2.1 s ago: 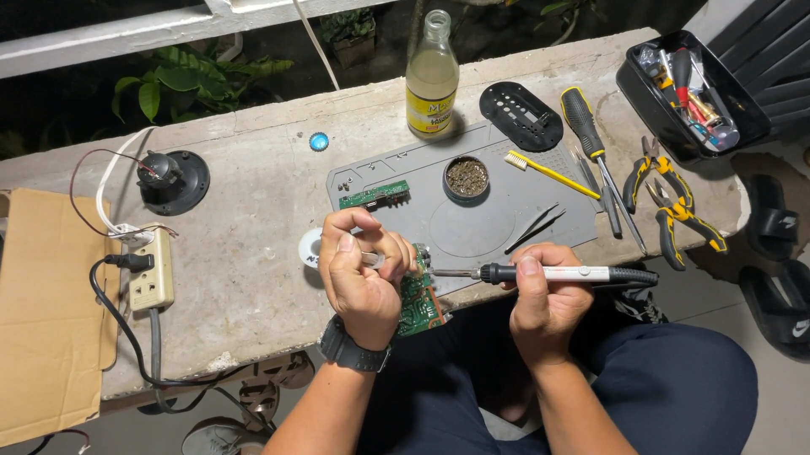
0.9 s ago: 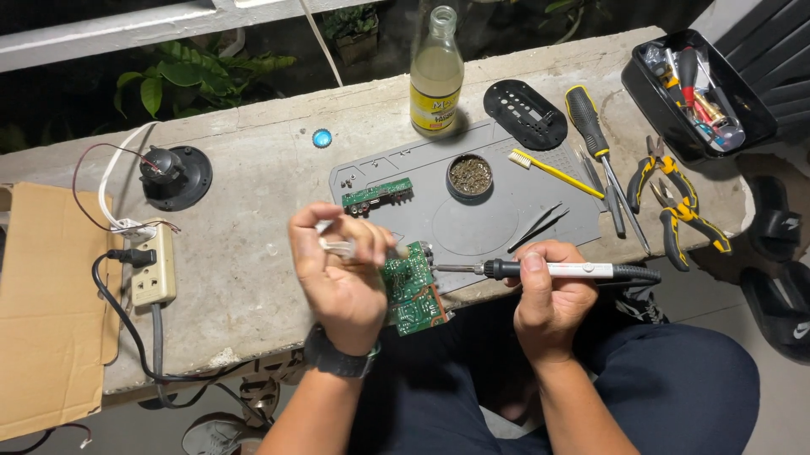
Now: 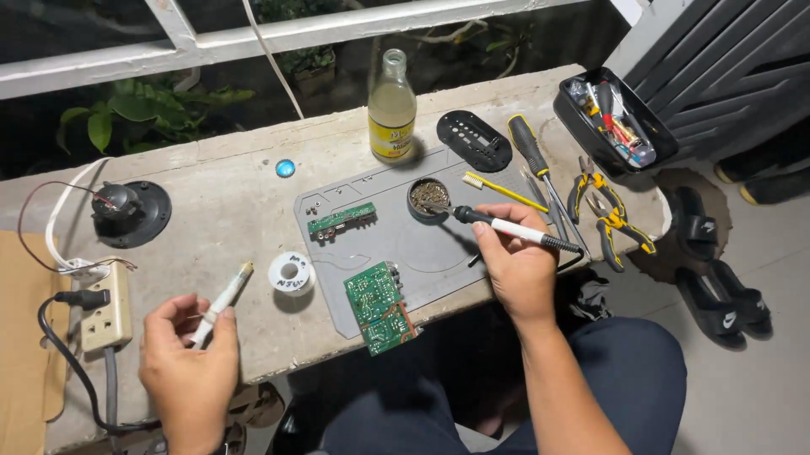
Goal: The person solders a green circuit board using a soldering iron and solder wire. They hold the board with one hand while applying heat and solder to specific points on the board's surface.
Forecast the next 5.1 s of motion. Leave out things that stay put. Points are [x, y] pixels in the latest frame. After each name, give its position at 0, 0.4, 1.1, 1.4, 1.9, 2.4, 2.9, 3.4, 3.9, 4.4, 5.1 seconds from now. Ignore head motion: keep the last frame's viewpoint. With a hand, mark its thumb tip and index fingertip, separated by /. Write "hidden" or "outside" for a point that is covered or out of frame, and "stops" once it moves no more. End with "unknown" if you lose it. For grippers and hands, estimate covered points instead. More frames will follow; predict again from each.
white and black soldering iron: [500, 225] [493, 222] [537, 234] [518, 247] [511, 269] [509, 278] [504, 281] [504, 274] [411, 308] [460, 313] [433, 303]
white spool of solder wire: [291, 273] [291, 273] [291, 273] [291, 273] [291, 273] [291, 273] [291, 273] [291, 273] [286, 293] [288, 307] [322, 334]
left hand: [224, 316]/[191, 300] [255, 303]/[228, 281] [347, 254]/[354, 250] [342, 252]/[347, 245] [353, 299]/[356, 296] [372, 294]/[379, 291] [367, 298]/[379, 289] [366, 296]/[364, 287] [295, 309]/[289, 251] [276, 312]/[285, 267] [315, 329]/[321, 300]
right hand: [478, 226]/[486, 211] [471, 223]/[477, 209] [542, 221]/[537, 227] [523, 236]/[519, 238] [504, 267]/[511, 261] [496, 272]/[509, 269] [493, 276]/[507, 272] [497, 269]/[503, 263] [376, 318]/[379, 300] [415, 321]/[431, 322] [397, 308]/[404, 306]

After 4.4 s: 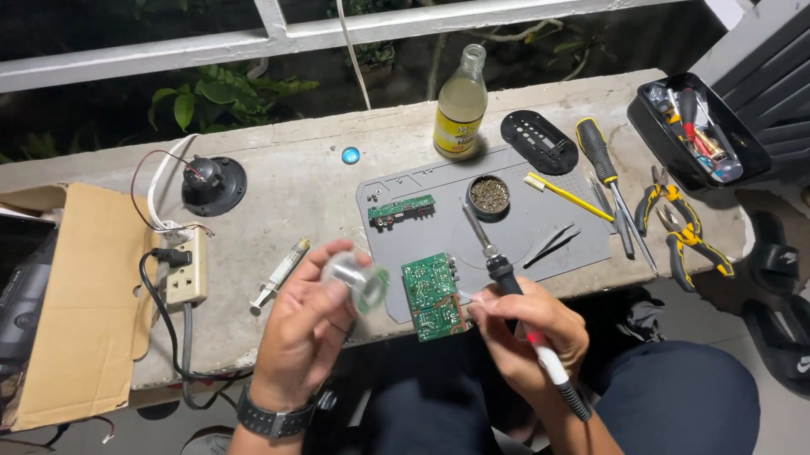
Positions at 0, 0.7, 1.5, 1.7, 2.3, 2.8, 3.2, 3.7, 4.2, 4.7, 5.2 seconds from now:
white and black soldering iron: [519, 307] [492, 294] [475, 303] [481, 298] [496, 293] [598, 263] [591, 268] [556, 284] [569, 281] [572, 272] [568, 274]
white spool of solder wire: [354, 282] [380, 312] [371, 300] [333, 284] [319, 277] stops
left hand: [341, 286]/[350, 246] [373, 307]/[379, 281] [359, 294]/[365, 276] [338, 286]/[318, 262] [447, 309]/[447, 269] [419, 291]/[414, 289] [420, 294]/[419, 285] [419, 286]/[414, 285] [427, 295]/[420, 297] stops
right hand: [472, 311]/[489, 312] [454, 296]/[462, 295] [451, 303]/[450, 315] [460, 299]/[457, 308] [472, 291]/[468, 294] [590, 276]/[599, 243] [593, 272]/[581, 259] [546, 275]/[545, 277] [562, 272]/[563, 272] [566, 261]/[559, 268] [567, 264]/[556, 274]

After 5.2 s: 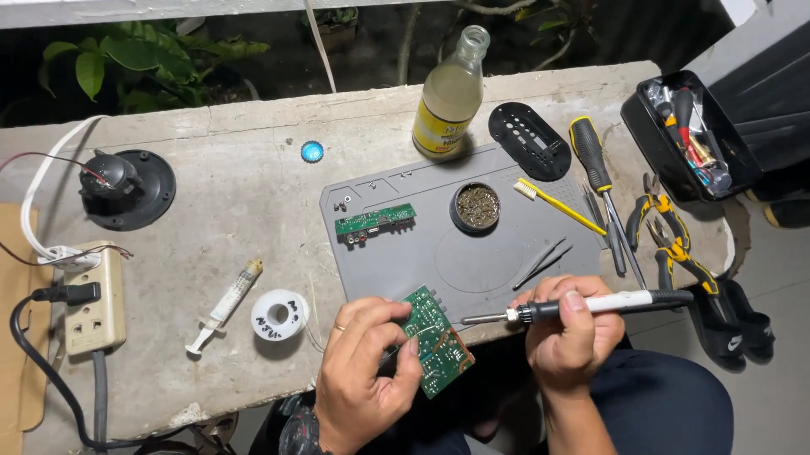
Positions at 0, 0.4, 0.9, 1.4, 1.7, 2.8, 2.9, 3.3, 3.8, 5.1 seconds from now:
white and black soldering iron: [570, 307] [564, 292] [559, 288] stops
right hand: [569, 296]/[554, 304] [561, 280]/[546, 292] [554, 277]/[539, 287] stops

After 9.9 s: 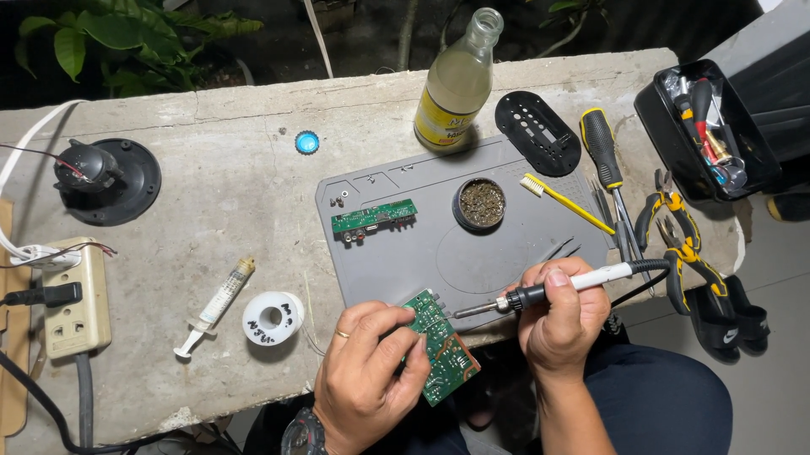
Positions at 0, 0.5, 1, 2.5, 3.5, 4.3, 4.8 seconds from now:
white and black soldering iron: [557, 287] [557, 287] [558, 287] [564, 290] [569, 307] [575, 308] [569, 298]
left hand: [420, 335]/[413, 337] [420, 335]/[413, 337] [419, 336]/[410, 337] [418, 341]/[409, 346] [410, 342]/[405, 346] [415, 348]/[409, 348] [382, 343]/[374, 341]
right hand: [554, 273]/[540, 285] [554, 273]/[540, 285] [555, 274]/[542, 283] [561, 280]/[547, 287] [567, 298]/[556, 299] [573, 297]/[557, 304] [571, 318]/[570, 291]

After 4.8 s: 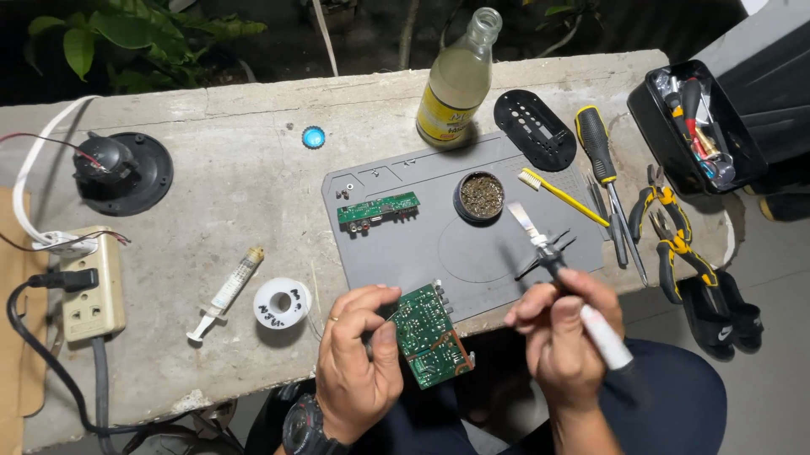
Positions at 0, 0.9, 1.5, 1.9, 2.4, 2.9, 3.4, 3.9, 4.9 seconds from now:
white and black soldering iron: [566, 284] [530, 312] [523, 326] [545, 306] [591, 299] [565, 257] [596, 267] [594, 267] [576, 261]
large green circuit board: [428, 336] [429, 316] [433, 302] [448, 298] [451, 301] stops
left hand: [387, 327]/[380, 326] [375, 323]/[373, 320] [382, 322]/[377, 315] [384, 323]/[380, 321] [402, 308]/[397, 316] [402, 301]/[398, 311] [393, 270]/[388, 265] [405, 266]/[396, 223] [312, 316]/[278, 292]
right hand: [567, 303]/[566, 278] [477, 320]/[499, 310] [459, 346]/[493, 332] [491, 309]/[515, 303] [585, 307]/[583, 280] [564, 250]/[553, 252] [599, 263]/[590, 257] [598, 260]/[588, 254] [582, 256]/[563, 251]

